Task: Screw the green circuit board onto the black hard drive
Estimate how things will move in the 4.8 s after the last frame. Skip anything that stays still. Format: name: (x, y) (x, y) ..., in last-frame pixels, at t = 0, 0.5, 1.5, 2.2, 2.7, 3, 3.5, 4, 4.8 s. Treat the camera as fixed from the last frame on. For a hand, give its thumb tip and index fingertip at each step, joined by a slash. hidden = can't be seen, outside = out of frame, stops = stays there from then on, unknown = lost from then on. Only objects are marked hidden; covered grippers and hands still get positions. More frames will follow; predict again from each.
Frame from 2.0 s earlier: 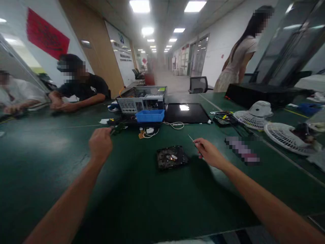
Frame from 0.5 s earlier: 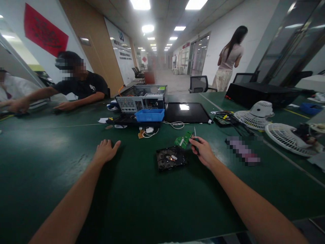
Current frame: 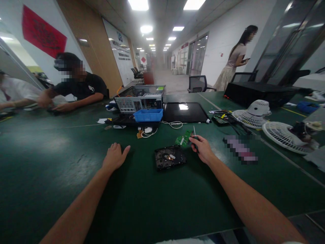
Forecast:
green circuit board: (184, 140) (185, 143) (181, 148) (180, 153) stops
dark-handled screwdriver: (195, 138) (194, 139) (190, 140) (187, 143) (186, 145) (185, 147) (184, 148) (183, 147) (191, 143)
left hand: (129, 147)/(122, 149) (133, 149)/(126, 147) (139, 148)/(138, 142) (171, 170)/(165, 148) (170, 168)/(165, 146) (176, 167)/(177, 151) (175, 165)/(178, 157) (175, 165)/(177, 159) (126, 145)/(126, 142)
right hand: (190, 138)/(192, 138) (189, 140)/(192, 140) (186, 144)/(187, 144) (184, 148)/(184, 146) (183, 149)/(184, 148) (183, 150)/(182, 145) (182, 151)/(182, 143) (179, 151)/(181, 145) (185, 142)/(185, 143)

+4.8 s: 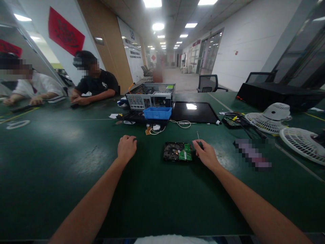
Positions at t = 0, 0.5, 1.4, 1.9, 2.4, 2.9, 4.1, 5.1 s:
left hand: (135, 140)/(135, 137) (130, 142)/(130, 140) (128, 143)/(129, 144) (129, 142)/(129, 143) (129, 143)/(130, 143) (129, 141)/(130, 142) (183, 150)/(187, 149) (185, 154)/(189, 154)
right hand: (194, 142)/(193, 143) (194, 142)/(194, 145) (195, 142)/(194, 145) (195, 142)/(195, 146) (195, 142)/(194, 146) (195, 142)/(195, 146) (186, 148)/(187, 149) (189, 150)/(189, 153)

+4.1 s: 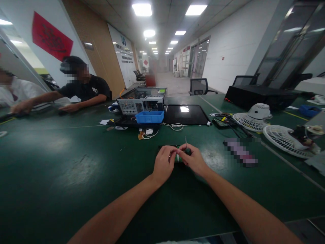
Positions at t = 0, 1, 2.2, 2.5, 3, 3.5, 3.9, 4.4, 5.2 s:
dark-handled screwdriver: (187, 148) (188, 149) (194, 144) (188, 146) (186, 150) stops
left hand: (175, 152)/(178, 151) (176, 156)/(180, 156) (186, 167)/(186, 155) (185, 170)/(188, 159) stops
right hand: (178, 151)/(179, 152) (180, 153)/(181, 156) (187, 145)/(188, 146) (186, 147)/(185, 147) (186, 151)/(185, 150) stops

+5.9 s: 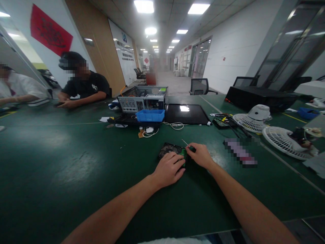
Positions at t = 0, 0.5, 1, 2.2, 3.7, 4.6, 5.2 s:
dark-handled screwdriver: (190, 147) (192, 144) (195, 139) (201, 142) (196, 137) stops
right hand: (187, 149)/(186, 150) (189, 147)/(190, 144) (196, 142)/(197, 135) (198, 138)/(200, 139) (196, 138)/(199, 129) stops

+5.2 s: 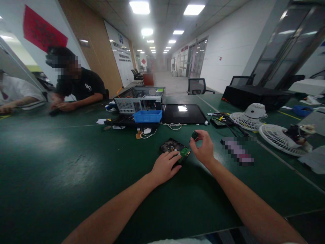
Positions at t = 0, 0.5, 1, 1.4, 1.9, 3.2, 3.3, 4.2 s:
left hand: (180, 166)/(182, 155) (180, 166)/(183, 156) (180, 166)/(182, 156) (179, 163)/(180, 151) (176, 160)/(172, 153) (176, 161)/(179, 159) stops

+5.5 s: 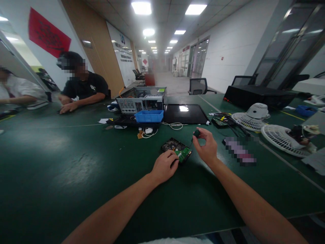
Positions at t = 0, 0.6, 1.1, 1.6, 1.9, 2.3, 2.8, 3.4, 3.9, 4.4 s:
left hand: (178, 161)/(180, 158) (177, 161)/(180, 158) (177, 161)/(179, 158) (182, 166)/(178, 159) (182, 165)/(178, 159) (181, 164)/(178, 159) (177, 160)/(176, 157) stops

